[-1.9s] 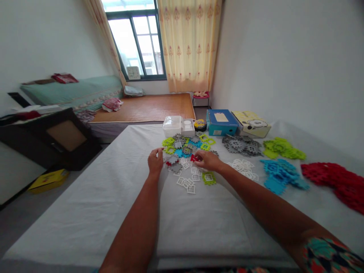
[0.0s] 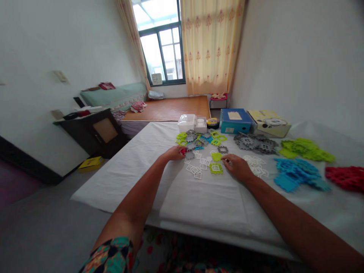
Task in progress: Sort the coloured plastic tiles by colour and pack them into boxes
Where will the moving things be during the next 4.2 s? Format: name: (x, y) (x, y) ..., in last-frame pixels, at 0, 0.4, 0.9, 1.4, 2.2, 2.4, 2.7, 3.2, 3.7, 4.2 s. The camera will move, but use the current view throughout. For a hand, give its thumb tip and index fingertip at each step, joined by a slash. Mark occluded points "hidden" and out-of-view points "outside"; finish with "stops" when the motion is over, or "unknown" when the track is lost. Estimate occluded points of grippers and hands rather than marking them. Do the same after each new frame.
red plastic tile: (183, 151) (183, 147) (214, 160) (349, 156) hidden hidden hidden hidden hidden hidden
lime green frame tile: (216, 168) (216, 168) (216, 168) (216, 168) (216, 168) (215, 166) (216, 160) (239, 145) (311, 144) hidden
left hand: (182, 157)/(186, 149) (182, 153)/(184, 145) (207, 165)/(213, 156) (194, 152)/(199, 149) (192, 154)/(198, 153) stops
right hand: (224, 162)/(221, 161) (223, 163)/(220, 162) (218, 161)/(215, 152) (354, 158)/(358, 153) (223, 172)/(217, 162) (218, 174)/(213, 163) (221, 165)/(212, 154) (241, 150)/(241, 142) (306, 139)/(315, 135) (288, 151)/(286, 151)

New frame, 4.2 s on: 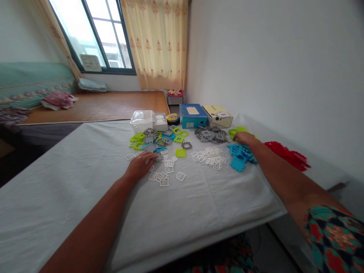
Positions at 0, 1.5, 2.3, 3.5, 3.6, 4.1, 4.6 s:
solid lime green tile: (180, 153) (234, 132) hidden hidden hidden hidden hidden
right hand: (235, 139)/(233, 139) (235, 131)/(237, 126) (188, 150)/(183, 148) (189, 150)/(184, 148) (196, 147)/(191, 146) (177, 162)/(170, 160) (177, 166)/(175, 162)

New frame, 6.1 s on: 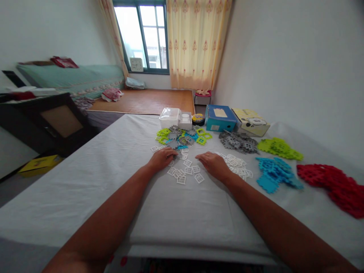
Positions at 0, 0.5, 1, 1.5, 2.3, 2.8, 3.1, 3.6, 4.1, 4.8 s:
white window tile: (196, 169) (196, 169) (196, 169) (196, 169) (196, 169) (196, 169) (196, 169) (201, 170) (202, 168) (205, 167)
white window tile: (187, 162) (187, 162) (187, 162) (193, 163) (198, 162) (214, 156) hidden hidden hidden hidden
right hand: (201, 160)/(196, 159) (215, 151)/(214, 149) (196, 167)/(192, 166) (195, 168)/(192, 168) (201, 165)/(194, 164) (214, 154)/(212, 155) (212, 158)/(209, 155) (197, 177)/(194, 172) (196, 178)/(194, 170) (204, 172)/(199, 170)

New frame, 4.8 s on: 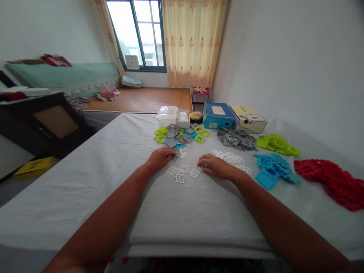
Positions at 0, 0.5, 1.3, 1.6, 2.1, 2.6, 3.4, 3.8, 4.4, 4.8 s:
white window tile: (195, 173) (195, 173) (195, 174) (201, 168) (215, 157) hidden hidden hidden hidden hidden
white window tile: (184, 168) (184, 168) (184, 168) (184, 168) (184, 168) (184, 168) (196, 176) (196, 176) (198, 170) (215, 154)
right hand: (202, 170)/(198, 168) (202, 168)/(204, 165) (196, 185)/(190, 179) (197, 174)/(193, 169) (214, 155)/(210, 156) (192, 176)/(184, 170) (206, 161)/(202, 162) (200, 183)/(194, 174) (197, 175)/(193, 170) (213, 154)/(210, 150)

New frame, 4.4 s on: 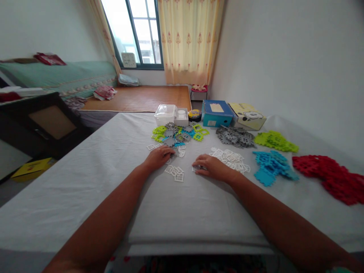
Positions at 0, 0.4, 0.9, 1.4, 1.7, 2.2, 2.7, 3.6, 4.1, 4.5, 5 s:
white window tile: (197, 168) (214, 152) hidden hidden hidden hidden hidden hidden hidden hidden hidden
white window tile: (179, 177) (179, 177) (180, 177) (186, 174) (186, 174) (186, 174) (191, 170) (201, 163) (208, 160) stops
right hand: (196, 174)/(192, 168) (211, 152)/(209, 148) (185, 183)/(177, 174) (191, 169)/(185, 166) (193, 169)/(190, 168) (209, 152)/(206, 149) (188, 179)/(184, 176) (199, 167)/(195, 165) (209, 160)/(203, 158) (209, 155)/(204, 156) (205, 156)/(202, 156)

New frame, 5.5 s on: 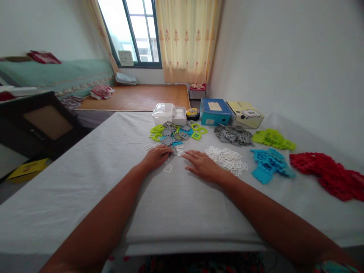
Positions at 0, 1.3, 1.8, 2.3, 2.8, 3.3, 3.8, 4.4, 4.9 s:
solid grey tile: hidden (183, 161) (220, 136) hidden hidden hidden hidden hidden hidden
white window tile: hidden hidden (186, 156) (186, 156) (188, 156) (188, 156) hidden hidden (208, 150)
right hand: (186, 168)/(181, 156) (188, 168)/(186, 166) (221, 135)/(220, 135) (205, 149)/(199, 144) (190, 164)/(188, 163) (197, 154)/(192, 148) (188, 169)/(186, 168) (189, 167)/(186, 167) (208, 149)/(204, 146)

